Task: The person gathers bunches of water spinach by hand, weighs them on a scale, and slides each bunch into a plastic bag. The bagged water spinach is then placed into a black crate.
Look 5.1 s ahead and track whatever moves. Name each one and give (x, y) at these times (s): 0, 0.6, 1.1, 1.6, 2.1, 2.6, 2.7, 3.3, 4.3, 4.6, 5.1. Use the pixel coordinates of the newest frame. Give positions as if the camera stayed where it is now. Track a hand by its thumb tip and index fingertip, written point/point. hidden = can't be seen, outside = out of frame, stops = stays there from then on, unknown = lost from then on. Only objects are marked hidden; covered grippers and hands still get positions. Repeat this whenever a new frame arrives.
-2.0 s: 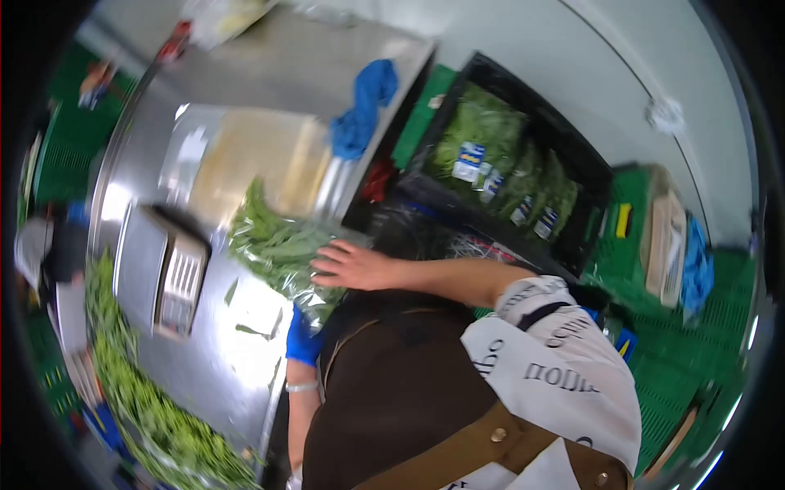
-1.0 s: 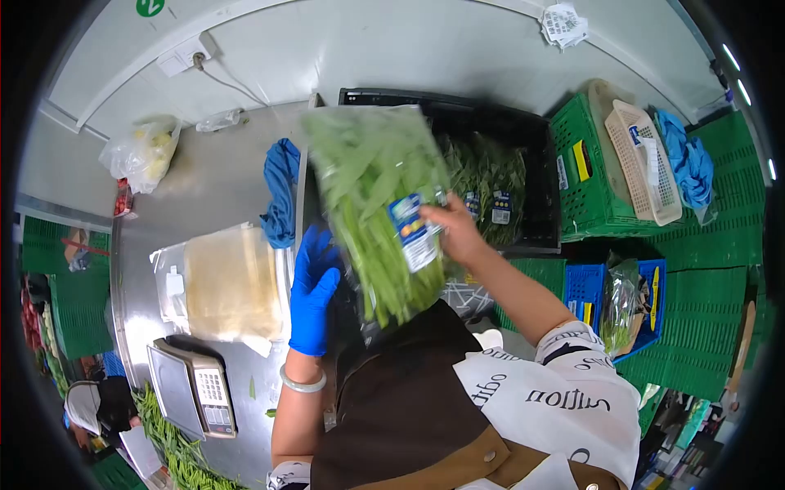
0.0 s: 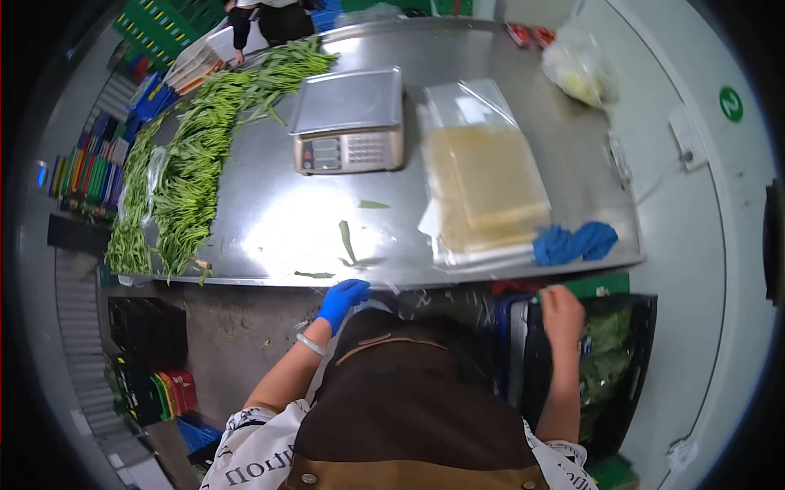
large bunch of water spinach: (285, 71) (285, 71) (285, 71) (277, 78) (236, 101) (253, 172) (251, 172) (251, 169) (262, 158) (265, 160) (259, 142)
left hand: (361, 285)/(367, 285) (243, 177)/(243, 176) (273, 99)/(279, 102) (279, 75)/(283, 78) (232, 121)/(233, 119) (237, 197)/(249, 196) (240, 198)/(251, 197) (237, 199)/(246, 196) (244, 201)/(244, 201) (253, 196)/(255, 192) (242, 192)/(244, 190)
right hand: (548, 292)/(551, 294) (311, 205)/(314, 199) (302, 66)/(310, 52) (299, 66)/(306, 71) (246, 122)/(256, 114) (263, 178)/(280, 170) (256, 178)/(276, 171) (255, 177)/(271, 167) (256, 174)/(270, 163) (256, 176)/(270, 168) (247, 164)/(261, 150)

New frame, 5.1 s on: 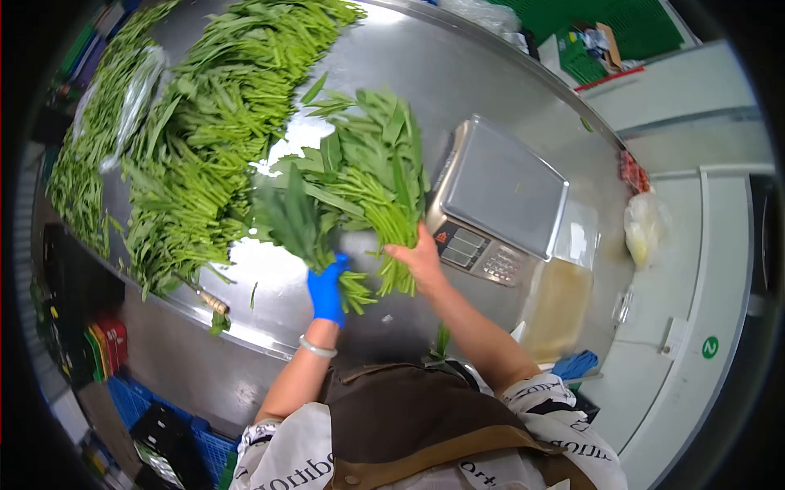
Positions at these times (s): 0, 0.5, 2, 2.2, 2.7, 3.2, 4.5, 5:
large bunch of water spinach: (380, 178) (529, 155) (503, 174) (503, 174) (503, 174) (503, 174) (516, 172) (562, 281)
small bunch of water spinach: (307, 230) (296, 212) (345, 245) (343, 246) (334, 241) stops
tan plastic wrapping sheet: (558, 309) (558, 309) (558, 309) (558, 309) (567, 309) (589, 331) (572, 306) (572, 306)
left hand: (340, 263)/(337, 254) (332, 263)/(322, 245) (366, 289)/(364, 273) (358, 299)/(348, 279) (489, 348)/(503, 336) (538, 306)/(552, 290) (524, 184)/(495, 167) (558, 316)/(552, 296)
right hand: (385, 248)/(399, 216) (517, 217)/(542, 205) (372, 308)/(378, 299) (442, 329)/(449, 314) (544, 344)/(552, 336) (578, 371)/(585, 363) (539, 205)/(537, 201) (557, 327)/(562, 318)

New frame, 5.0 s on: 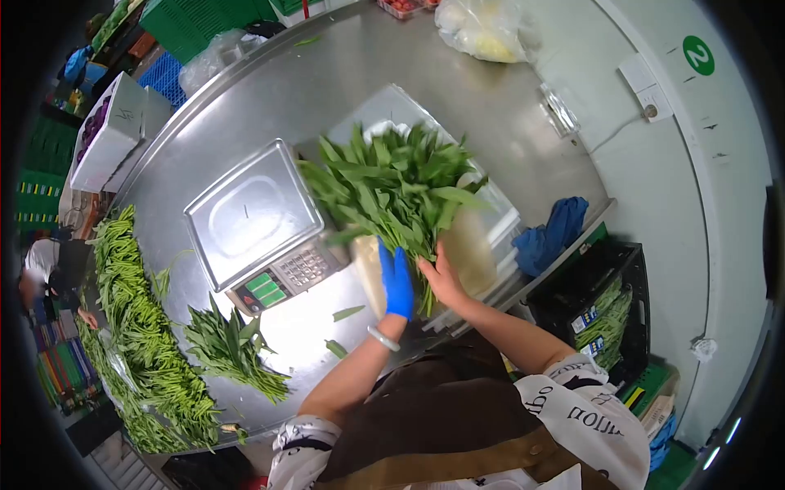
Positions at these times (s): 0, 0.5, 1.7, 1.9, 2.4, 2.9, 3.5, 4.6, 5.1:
large bunch of water spinach: (395, 202) (413, 229) (443, 280) (445, 286) (481, 360) (532, 358) (514, 361) (447, 324) (417, 346)
tan plastic wrapping sheet: (448, 257) (459, 271) (417, 288) (420, 293) (466, 359) (519, 348) (495, 357) (418, 301) (391, 303)
clear plastic bag: hidden hidden hidden hidden (427, 280) (418, 235) (477, 271) (455, 306) (432, 338)
left hand: (402, 253)/(382, 238) (365, 295)/(356, 287) (406, 334)/(402, 302) (405, 337)/(403, 311) (420, 328)/(421, 305) (455, 291)/(456, 289) (510, 309)/(515, 304) (419, 338)/(422, 327) (359, 353)/(370, 355)
right hand: (419, 262)/(431, 237) (491, 249)/(496, 237) (422, 332)/(418, 322) (424, 333)/(393, 307) (485, 366)/(459, 338) (546, 362)/(535, 338) (521, 333)/(507, 331) (491, 352)/(485, 332) (482, 360)/(488, 357)

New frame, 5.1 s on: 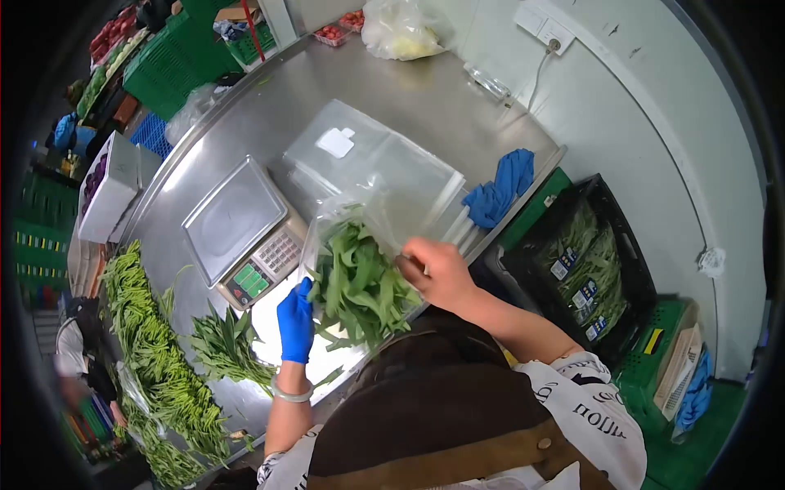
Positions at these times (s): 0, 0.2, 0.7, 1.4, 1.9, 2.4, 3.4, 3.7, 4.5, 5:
large bunch of water spinach: (359, 279) (348, 281) (323, 320) (308, 363) (301, 384) (373, 387) (415, 336) (409, 324) (403, 329) (398, 325)
tan plastic wrapping sheet: (356, 272) (359, 284) (362, 305) (507, 118) (379, 122) (326, 130) stops
clear plastic bag: (358, 257) (352, 281) (344, 324) (340, 362) (331, 367) (389, 366) (421, 338) (416, 328) (410, 334) (401, 325)
left hand: (305, 285)/(319, 292) (293, 299)/(308, 302) (271, 349)/(284, 349) (321, 330)/(351, 346) (313, 361)/(336, 377) (351, 399)/(361, 391) (409, 381)/(416, 373) (406, 381)/(412, 376) (399, 383)/(401, 372) (370, 354)/(382, 361)
right hand: (401, 264)/(407, 262) (410, 259)/(413, 267) (457, 267)/(461, 278) (472, 422)/(534, 372) (420, 277)/(390, 238) (463, 319)/(457, 313) (440, 388)/(437, 384) (429, 397)/(428, 392) (461, 339)/(458, 335) (459, 309)/(461, 312)

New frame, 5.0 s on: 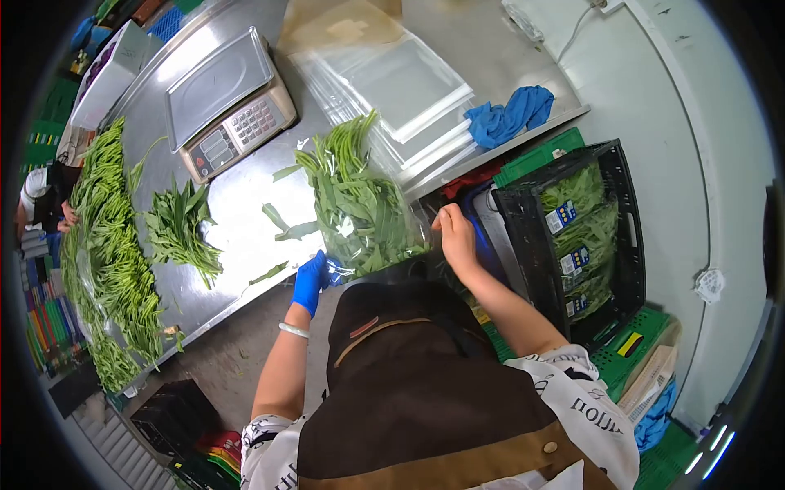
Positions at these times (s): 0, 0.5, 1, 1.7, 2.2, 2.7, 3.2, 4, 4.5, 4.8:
large bunch of water spinach: (353, 202) (370, 180) (630, 223) (666, 300) (621, 281) (602, 260) (588, 300) hidden hidden hidden
small bunch of water spinach: (183, 230) (183, 230) (183, 230) (183, 230) (183, 230) (183, 230) (183, 230) (163, 230) (174, 232) (173, 233)
clear plastic bag: (358, 208) (372, 185) (630, 223) (666, 300) (621, 281) (602, 260) (588, 300) hidden hidden hidden
left hand: (319, 253)/(332, 265) (319, 253)/(333, 258) (364, 208)/(358, 128) (628, 264)/(639, 243) (548, 236)/(552, 224) (456, 245)/(452, 232) (207, 285)/(207, 280) (167, 262)/(173, 255) (182, 258)/(193, 251) (186, 257)/(200, 256)
right hand: (433, 217)/(434, 223) (394, 256)/(395, 216) (530, 214)/(541, 204) (621, 298)/(614, 289) (588, 285)/(605, 296) (581, 261)/(605, 255) (315, 241)/(314, 230) (171, 245)/(175, 242) (184, 268)/(189, 256) (178, 273)/(181, 268)

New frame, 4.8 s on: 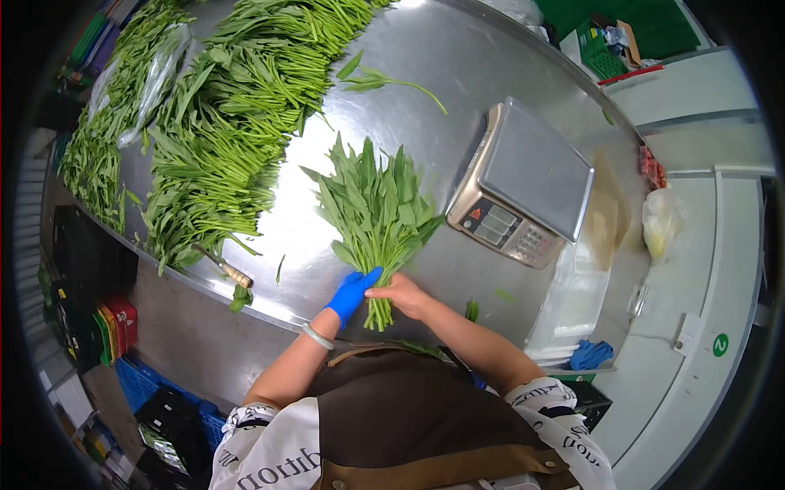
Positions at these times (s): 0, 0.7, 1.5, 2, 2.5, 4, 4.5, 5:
small bunch of water spinach: (375, 223) (377, 230) (554, 128) (542, 159) stops
bunch of water spinach: hidden hidden hidden hidden hidden (178, 151) (179, 118) (197, 127)
left hand: (376, 272)/(378, 273) (351, 258)/(345, 261) (329, 250)/(323, 252) (321, 181)/(317, 180) (354, 268)/(353, 262) (208, 184)/(209, 169) (203, 177)/(207, 169) (223, 159)/(231, 155)
right hand: (368, 292)/(366, 281) (380, 296)/(381, 292) (530, 229)/(532, 208) (555, 218)/(566, 209) (436, 313)/(427, 294) (220, 185)/(221, 137) (208, 144)/(219, 124) (220, 150)/(242, 119)

